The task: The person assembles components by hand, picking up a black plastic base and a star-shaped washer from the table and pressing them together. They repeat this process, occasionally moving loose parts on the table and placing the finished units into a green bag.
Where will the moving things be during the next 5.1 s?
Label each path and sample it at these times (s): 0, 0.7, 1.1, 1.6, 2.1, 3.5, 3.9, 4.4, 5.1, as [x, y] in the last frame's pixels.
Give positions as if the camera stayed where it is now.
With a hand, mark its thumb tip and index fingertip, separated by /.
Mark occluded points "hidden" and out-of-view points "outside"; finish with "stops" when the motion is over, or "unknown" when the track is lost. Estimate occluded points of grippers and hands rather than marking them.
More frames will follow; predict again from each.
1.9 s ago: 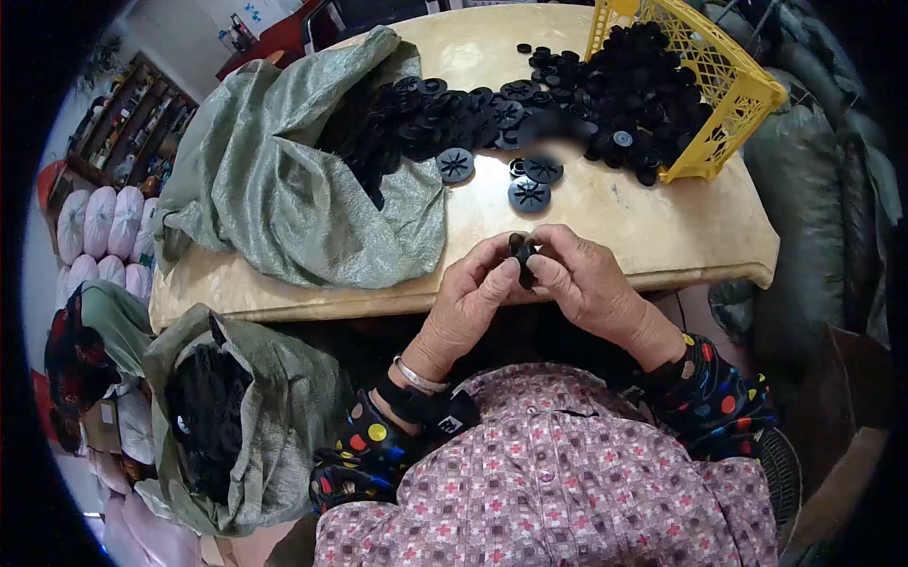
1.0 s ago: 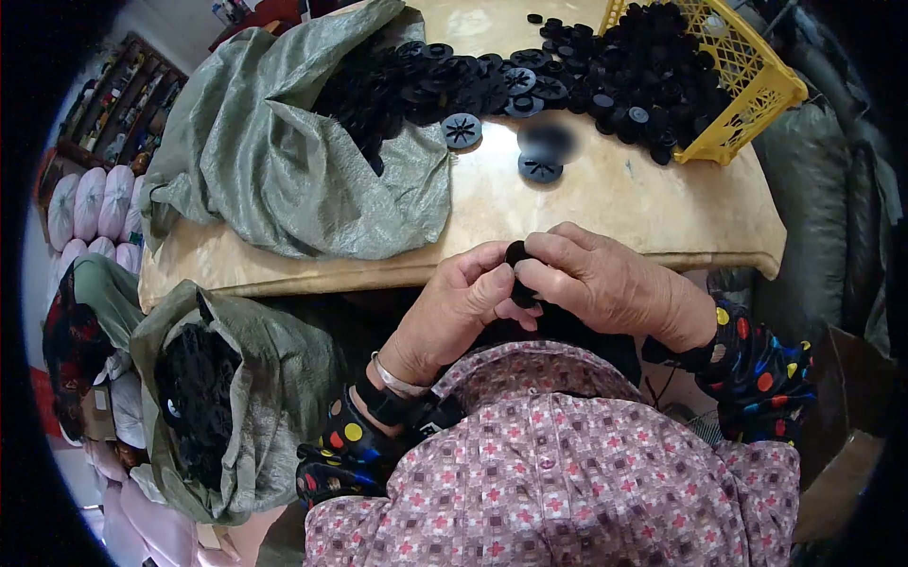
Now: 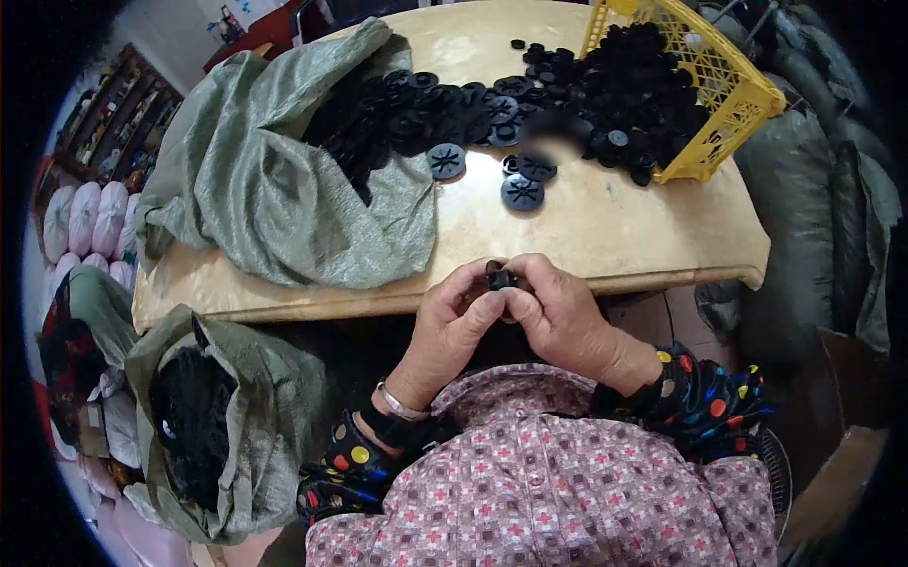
black plastic star-slotted disc: [445, 162] [445, 162] [459, 170] [500, 186] [513, 206] hidden hidden hidden hidden
small black plastic cap: hidden hidden hidden [539, 188] [526, 207] hidden hidden hidden hidden
black plastic star-slotted disc: [522, 191] [522, 191] [522, 191] [522, 191] [522, 191] [522, 191] [523, 211] [523, 226] [523, 244]
left hand: [499, 295]/[509, 270] [439, 155]/[437, 155] [467, 186]/[455, 160] [488, 180]/[504, 163] [522, 227]/[515, 181] [513, 195]/[513, 175] [530, 226]/[532, 189] [529, 226]/[530, 194] [532, 257]/[527, 214]
right hand: [504, 295]/[511, 273] [586, 152]/[590, 134] [582, 188]/[572, 167] [545, 209]/[541, 172] [534, 224]/[528, 189] [569, 165]/[580, 153] [573, 182]/[569, 170] [547, 244]/[550, 207] [543, 262]/[546, 225]

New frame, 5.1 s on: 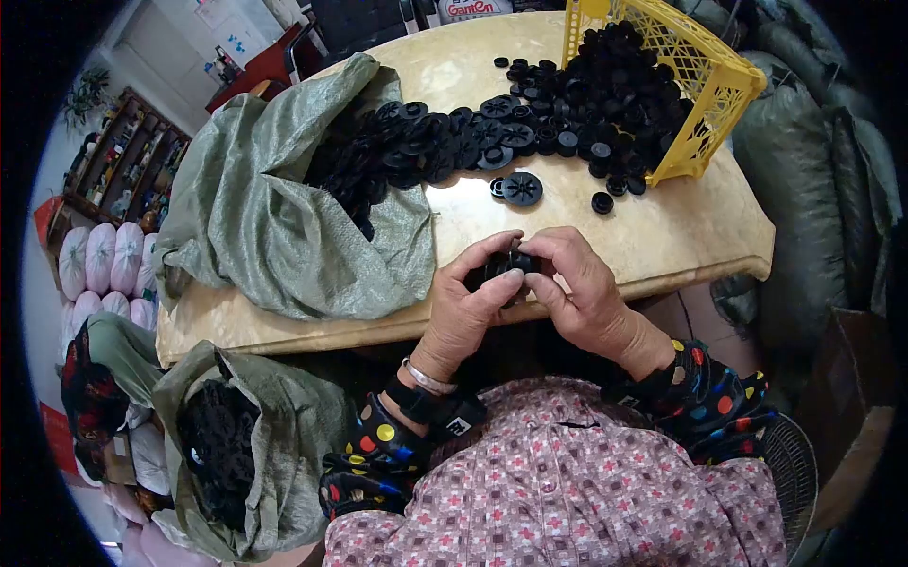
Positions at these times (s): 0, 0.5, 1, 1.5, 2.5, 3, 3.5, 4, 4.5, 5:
black plastic star-slotted disc: [512, 265] [514, 276] [517, 289] hidden hidden hidden hidden hidden hidden hidden
small black plastic cap: [525, 264] [530, 279] [526, 286] hidden hidden hidden hidden hidden hidden hidden
black plastic star-slotted disc: [521, 189] [521, 189] [521, 189] [521, 189] [521, 189] [521, 189] [521, 189] [529, 190] [525, 213] [487, 221]
small black plastic cap: [602, 203] [602, 203] [602, 203] [602, 203] [602, 203] [602, 203] [602, 203] [587, 210] [571, 218] [552, 227]
left hand: [520, 278]/[514, 235] [515, 283]/[517, 250] [537, 319]/[515, 261] [526, 314]/[528, 286] [481, 327]/[475, 286] [486, 310]/[476, 276] [510, 276]/[505, 239] [526, 203]/[528, 179] [516, 227]/[524, 200] [479, 213]/[481, 178]
right hand: [532, 281]/[529, 245] [535, 298]/[528, 260] [527, 302]/[529, 273] [541, 317]/[531, 288] [507, 303]/[491, 274] [502, 306]/[488, 259] [517, 273]/[520, 247] [607, 224]/[600, 209] [616, 240]/[612, 229] [559, 241]/[553, 220]

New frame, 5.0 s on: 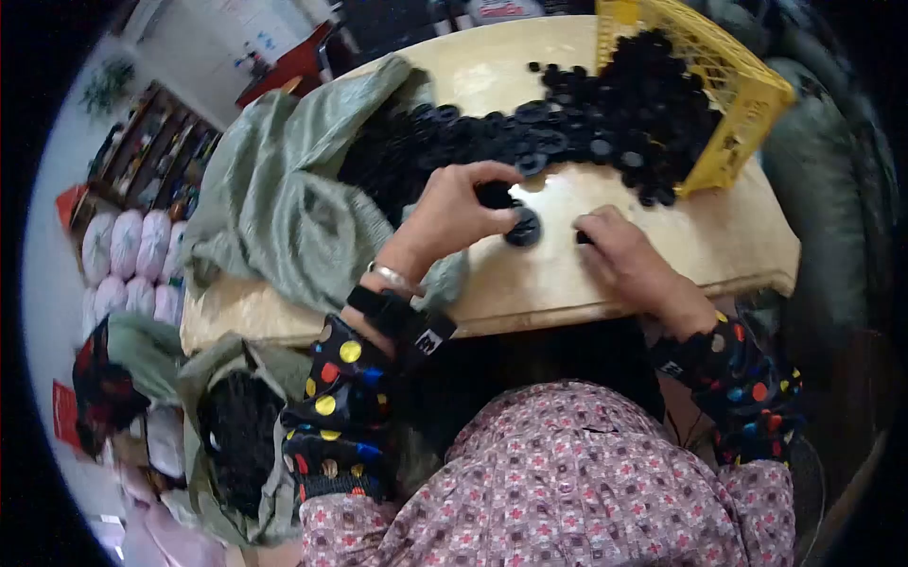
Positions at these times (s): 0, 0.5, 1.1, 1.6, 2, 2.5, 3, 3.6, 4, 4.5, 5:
black plastic star-slotted disc: [522, 228] [522, 228] [522, 228] [522, 228] [522, 228] [527, 231] [542, 229] [552, 236] [549, 234] [544, 235] [545, 247]
small black plastic cap: [583, 235] [588, 236] [600, 231] [600, 231] [596, 233] [592, 236] [571, 235] [568, 234] [558, 233] [552, 234] [552, 249]
left hand: [513, 219]/[516, 185] [239, 401]/[224, 376] [253, 325]/[236, 312] [249, 389]/[236, 379] [491, 277]/[481, 242] [526, 253]/[523, 225] [543, 244]/[539, 221] [547, 237]/[556, 211] [551, 249]/[550, 209] [545, 249]/[543, 211] [546, 269]/[538, 224]
right hand: [589, 250]/[584, 228] [597, 243]/[582, 220] [609, 239]/[594, 217] [605, 242]/[594, 219] [602, 244]/[595, 220] [598, 248]/[588, 223] [571, 248]/[567, 221] [575, 250]/[572, 218] [565, 251]/[563, 217] [560, 249]/[556, 214] [560, 242]/[559, 255]

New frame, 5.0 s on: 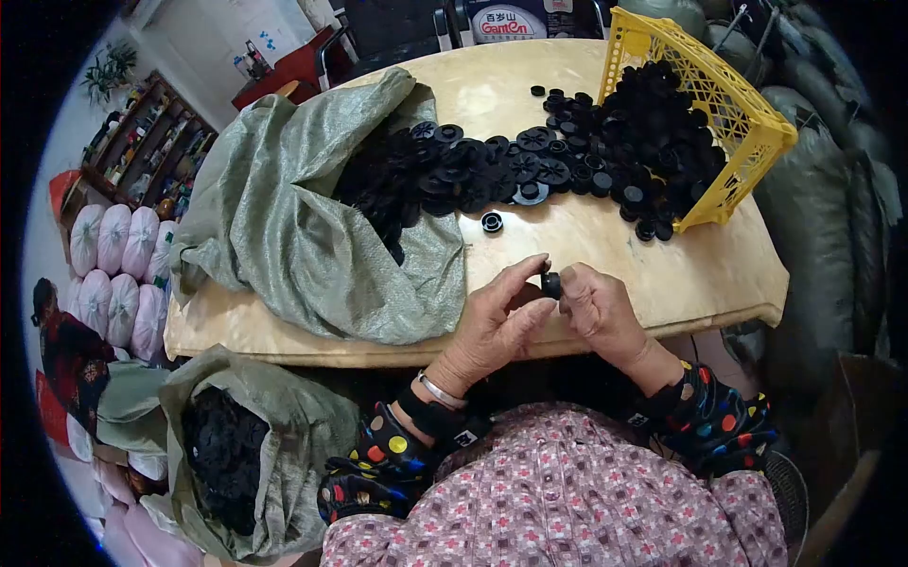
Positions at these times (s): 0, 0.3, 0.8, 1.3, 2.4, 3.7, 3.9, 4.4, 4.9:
black plastic star-slotted disc: [546, 282] [541, 280] [453, 243] hidden hidden hidden hidden hidden hidden
small black plastic cap: [492, 223] [492, 223] [492, 223] [490, 234] [498, 240] stops
black plastic star-slotted disc: hidden hidden hidden [489, 204] [533, 248] hidden hidden hidden hidden
small black plastic cap: hidden hidden hidden [572, 194] [542, 250] hidden hidden hidden hidden
black plastic star-slotted disc: hidden hidden hidden hidden [490, 197] [499, 191] [507, 203] [527, 207] [549, 212]
small black plastic cap: hidden hidden hidden hidden [598, 218] [599, 235] [599, 237] [586, 253] [589, 233]
left hand: [547, 306]/[541, 259] [541, 298]/[539, 258] [461, 186]/[472, 191] [494, 218]/[479, 198] [538, 276]/[533, 228] [494, 196]/[484, 181] [507, 222]/[495, 196] [522, 228]/[517, 196] [566, 227]/[556, 207]
right hand: [563, 278]/[558, 290] [552, 295]/[553, 265] [592, 192]/[596, 166] [591, 214]/[575, 192] [545, 256]/[541, 243] [596, 234]/[586, 216] [593, 247]/[586, 232] [594, 258]/[591, 251] [587, 253]/[584, 229]

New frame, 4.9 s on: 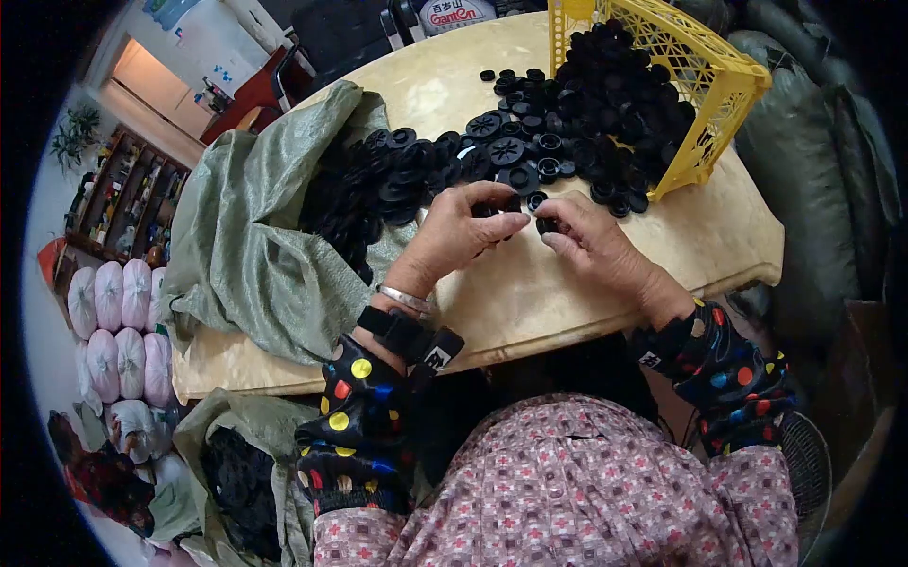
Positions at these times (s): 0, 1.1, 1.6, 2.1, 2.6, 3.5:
black plastic star-slotted disc: [504, 207] [502, 261] [504, 260] hidden hidden hidden
small black plastic cap: [546, 224] [510, 264] [514, 264] hidden hidden hidden
left hand: [523, 220]/[513, 198] [508, 274]/[505, 240] [502, 259]/[508, 237] [394, 183]/[431, 150] [444, 182]/[433, 162] [485, 213]/[490, 188]
right hand: [552, 242]/[544, 218] [532, 263]/[526, 230] [521, 259]/[525, 254] [540, 225]/[538, 206] [552, 206]/[543, 195] [562, 245]/[555, 237]

